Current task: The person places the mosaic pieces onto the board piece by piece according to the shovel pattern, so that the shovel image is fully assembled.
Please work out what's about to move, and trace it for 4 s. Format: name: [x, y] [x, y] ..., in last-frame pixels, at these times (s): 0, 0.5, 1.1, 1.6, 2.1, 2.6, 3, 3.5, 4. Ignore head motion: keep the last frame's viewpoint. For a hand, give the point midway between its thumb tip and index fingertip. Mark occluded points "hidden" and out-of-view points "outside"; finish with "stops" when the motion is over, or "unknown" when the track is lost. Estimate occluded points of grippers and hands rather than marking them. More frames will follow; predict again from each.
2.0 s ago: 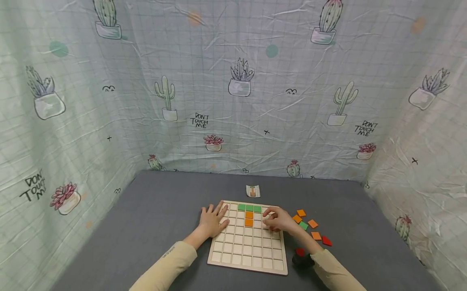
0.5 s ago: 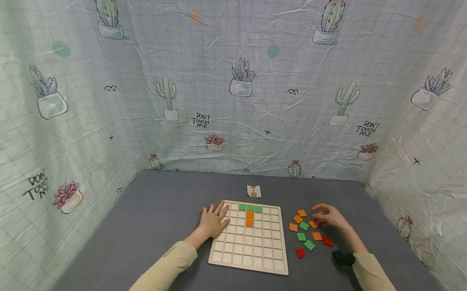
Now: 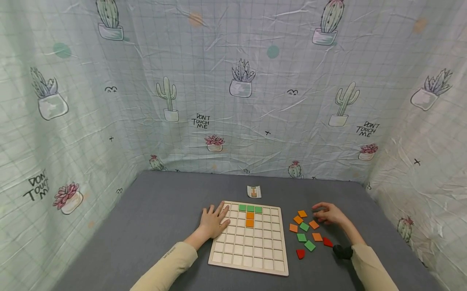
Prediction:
right hand: [313, 213] [308, 213] [304, 216] stops

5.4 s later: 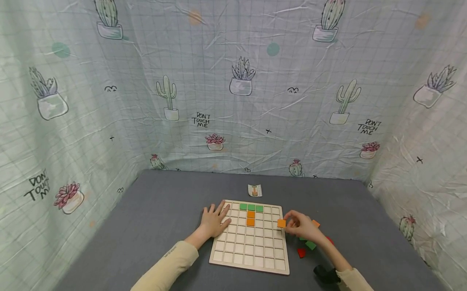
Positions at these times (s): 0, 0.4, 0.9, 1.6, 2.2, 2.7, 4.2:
orange square mosaic tile: [282, 223] [275, 226] [266, 228] [256, 229] [252, 230] stops
right hand: [283, 227] [276, 229] [266, 231] [258, 232] [253, 234] stops

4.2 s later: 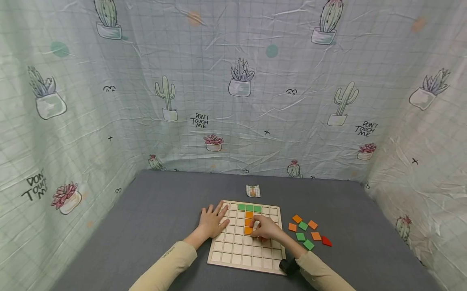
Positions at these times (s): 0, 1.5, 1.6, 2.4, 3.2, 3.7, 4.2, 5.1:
right hand: [249, 234] [284, 220] [286, 220] [297, 218] stops

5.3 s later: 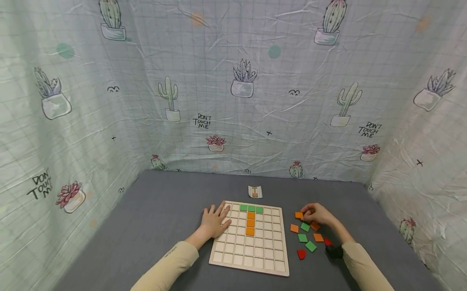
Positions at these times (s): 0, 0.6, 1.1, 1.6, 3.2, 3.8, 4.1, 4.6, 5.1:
orange square mosaic tile: [299, 215] [294, 216] [285, 220] [276, 227] [251, 241] stops
right hand: [301, 217] [296, 218] [287, 223] [277, 230] [253, 244] stops

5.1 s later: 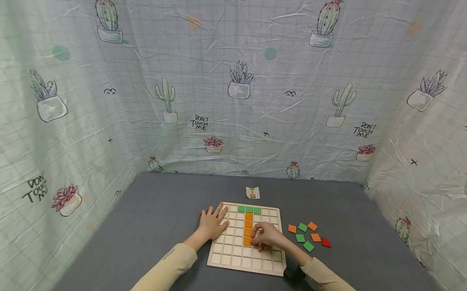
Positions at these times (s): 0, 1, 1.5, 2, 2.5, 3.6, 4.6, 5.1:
right hand: [250, 242] [284, 232] [302, 227] [312, 227] [314, 229] [315, 229] [314, 228] [310, 224]

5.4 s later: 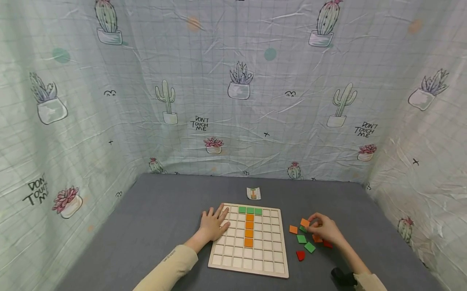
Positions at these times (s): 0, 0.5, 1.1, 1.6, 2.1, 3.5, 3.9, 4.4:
orange square mosaic tile: [305, 223] [293, 229] [276, 237] [264, 243] [255, 244] [242, 241] stops
right hand: [305, 226] [293, 232] [277, 241] [265, 247] [255, 248] [242, 245] stops

